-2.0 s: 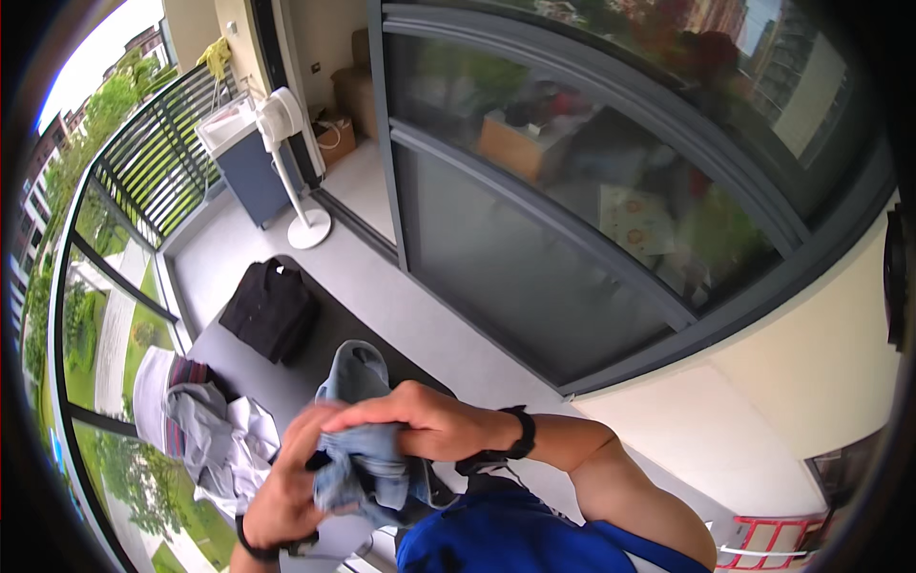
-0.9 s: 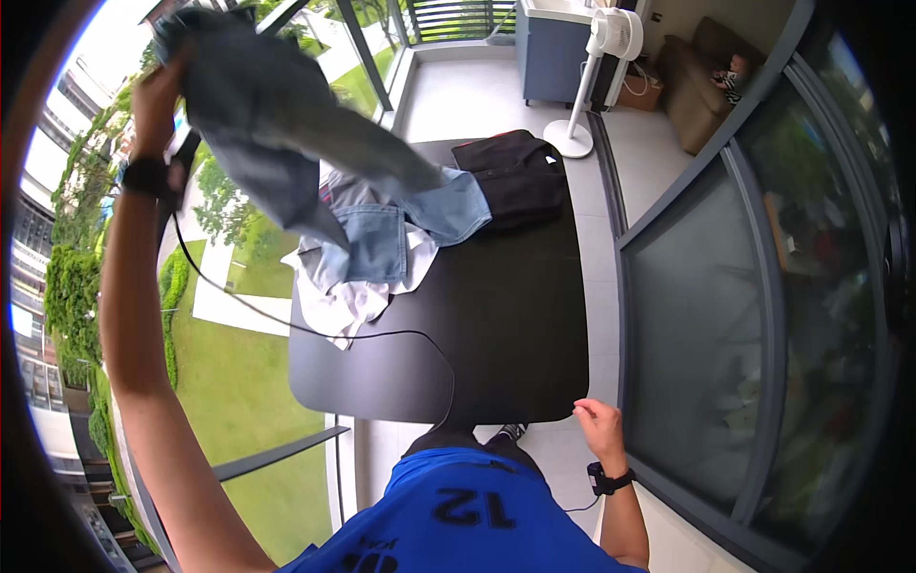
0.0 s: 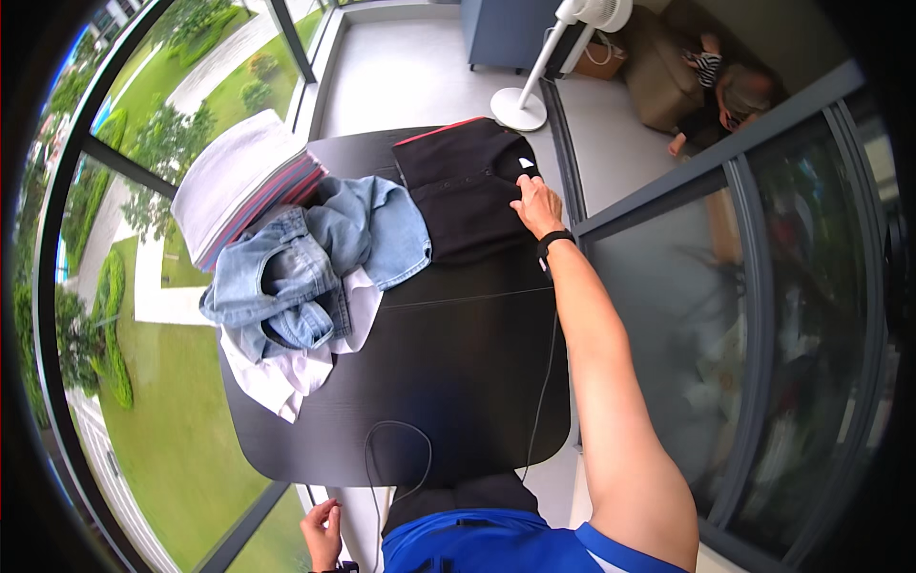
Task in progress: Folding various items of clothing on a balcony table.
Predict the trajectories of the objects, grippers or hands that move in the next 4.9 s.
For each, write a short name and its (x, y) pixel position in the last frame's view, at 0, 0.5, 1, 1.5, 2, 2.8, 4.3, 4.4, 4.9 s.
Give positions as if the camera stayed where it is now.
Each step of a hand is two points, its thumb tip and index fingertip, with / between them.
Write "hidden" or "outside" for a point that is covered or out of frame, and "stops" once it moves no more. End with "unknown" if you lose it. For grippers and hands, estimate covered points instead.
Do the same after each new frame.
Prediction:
black top: (465, 186) (771, 130) (586, 548) (113, 284) (331, 244) stops
red garment: (434, 130) (434, 130) (434, 130) (434, 130) (467, 174) (729, 11) (262, 230) stops
left hand: (338, 509)/(332, 498) (341, 500)/(341, 494) (326, 504)/(316, 487) (316, 520)/(296, 502) (326, 511)/(308, 492) (346, 498)/(336, 481) (343, 524)/(332, 508) (345, 524)/(334, 508) (354, 519)/(342, 505)
right hand: (514, 202)/(522, 186) (688, 232)/(691, 244) unknown

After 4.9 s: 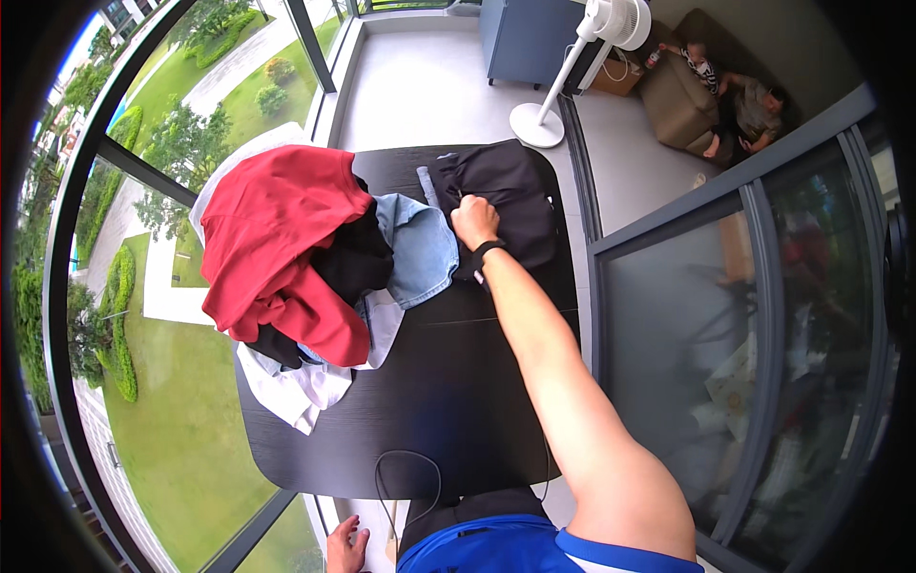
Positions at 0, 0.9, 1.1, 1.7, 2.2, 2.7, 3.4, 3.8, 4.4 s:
black trousers: (501, 203) (767, 420) outside (150, 220) (291, 259) stops
faded grey-blue jeans with elastic waist: (426, 183) (426, 183) (426, 183) (426, 183) (426, 183) (482, 206) (809, 181) (812, 367) hidden
left hand: (366, 531)/(354, 517) (359, 513)/(352, 496) (350, 517)/(341, 500) (358, 546)/(347, 534) (358, 542)/(348, 528) (376, 534)/(364, 520) (341, 517)/(332, 500) (359, 523)/(297, 475) (457, 499)/(469, 486)

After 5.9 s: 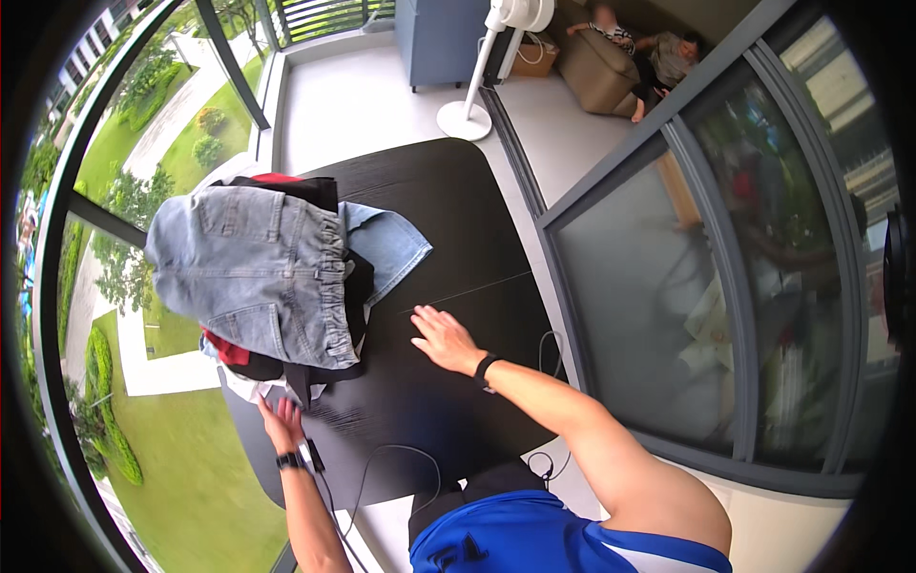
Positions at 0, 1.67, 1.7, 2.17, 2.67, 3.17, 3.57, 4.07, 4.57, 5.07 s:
faded grey-blue jeans with elastic waist: (258, 272) (258, 272) (258, 272) (258, 272) (258, 272) (258, 272) (258, 272) (260, 271) hidden (586, 556)
left hand: (258, 398)/(268, 398) (392, 558)/(386, 564) (396, 562)/(391, 566) outside unknown
right hand: (414, 341)/(414, 317) (532, 470)/(528, 467) (535, 473)/(531, 469) (568, 513)/(566, 508) (568, 498)/(565, 491) (524, 504)/(519, 495) (413, 392)/(408, 375) (333, 249)/(332, 250) unknown

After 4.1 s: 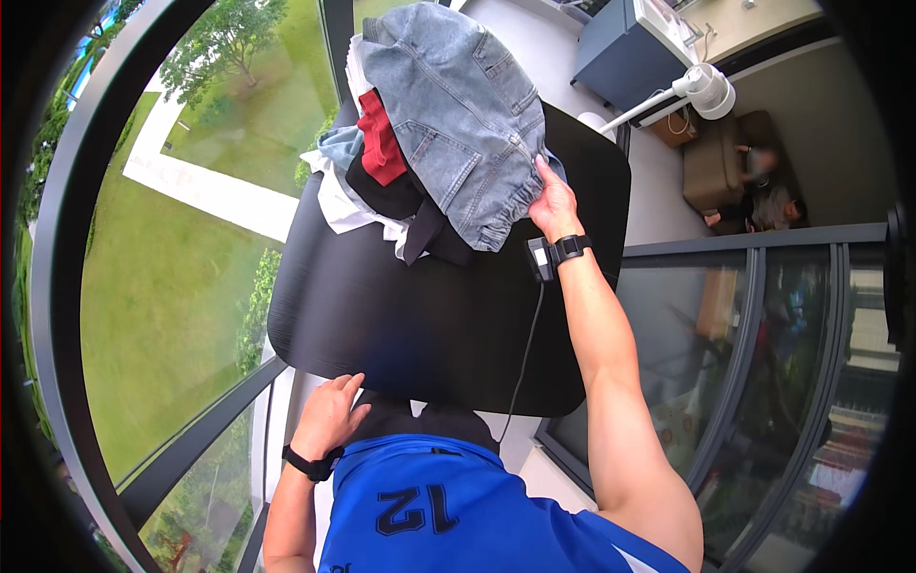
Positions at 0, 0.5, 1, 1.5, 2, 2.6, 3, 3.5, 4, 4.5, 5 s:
faded grey-blue jeans with elastic waist: (458, 122) (774, 448) (593, 458) (515, 431) (489, 440) (519, 431) (512, 425) (570, 449) (625, 429) (564, 436) (428, 394)
left hand: (366, 407)/(358, 375) (401, 436)/(394, 405) (587, 513)/(621, 462) (536, 527)/(540, 526) (499, 501)/(501, 499) (551, 483)/(539, 474) (534, 471)/(519, 463) (501, 473)/(495, 461) (601, 497)/(611, 505) (615, 480)/(642, 443) outside

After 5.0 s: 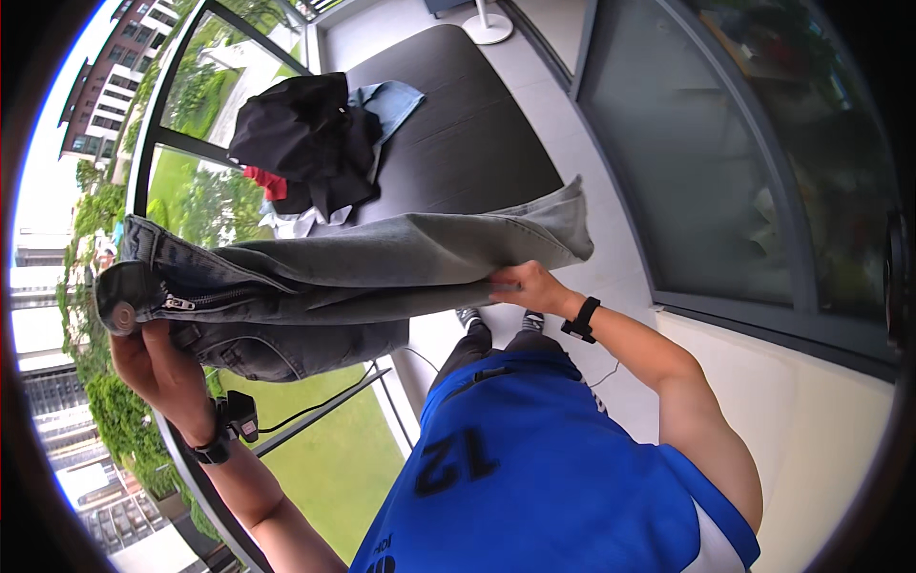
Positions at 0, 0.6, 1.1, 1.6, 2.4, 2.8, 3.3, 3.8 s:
faded grey-blue jeans with elastic waist: (329, 279) (278, 290) (326, 320) (408, 147) (438, 260) (411, 255) (422, 240) (432, 238)
left hand: (147, 311)/(139, 282) (47, 352)/(37, 328) (106, 317)/(110, 301) (113, 206)/(100, 162) (339, 328)/(316, 327) (337, 297)/(337, 291) (341, 305)/(341, 296) (313, 327)/(315, 326)
right hand: (494, 294)/(496, 277) (483, 286)/(465, 240) (567, 249)/(560, 248) (746, 102)/(737, 95) (571, 205)/(573, 200) (558, 172)/(543, 153) (561, 198)/(554, 191) (570, 183)/(565, 180)

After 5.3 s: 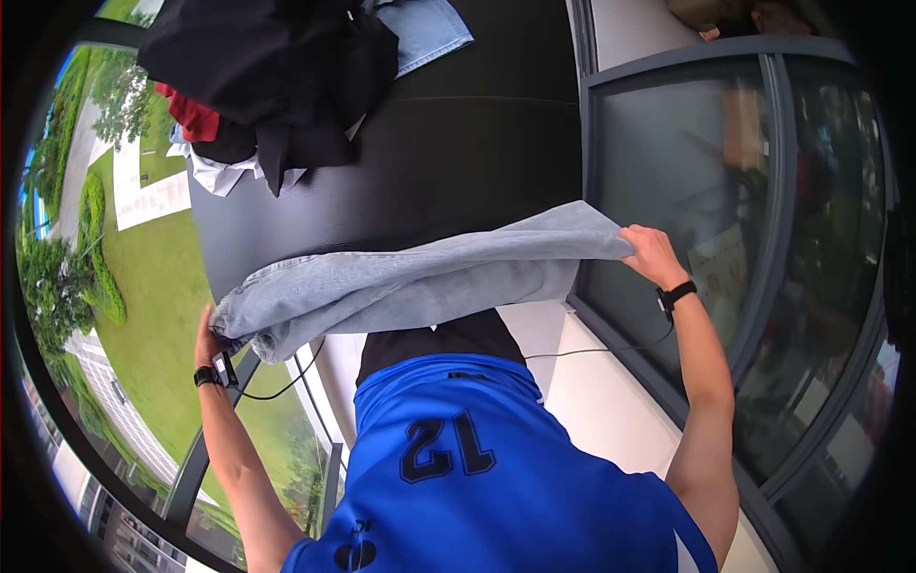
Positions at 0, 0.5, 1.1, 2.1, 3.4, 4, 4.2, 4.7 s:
faded grey-blue jeans with elastic waist: (415, 282) (417, 270) (426, 243) (359, 276) (419, 249) (415, 259) (442, 256) (419, 244)
left hand: (212, 309)/(225, 303) (222, 300)/(231, 298) (204, 266)/(208, 274) (233, 363)/(231, 358) (216, 315)/(223, 315) (233, 297)/(199, 288) (315, 276)/(297, 241) (490, 259)/(494, 229)
right hand: (625, 251)/(625, 235) (627, 245)/(624, 240) (635, 155)/(632, 135) (624, 272)/(627, 270) (609, 244)/(617, 231) (580, 247)/(583, 250) (592, 266)/(590, 255) (563, 230)/(549, 241)

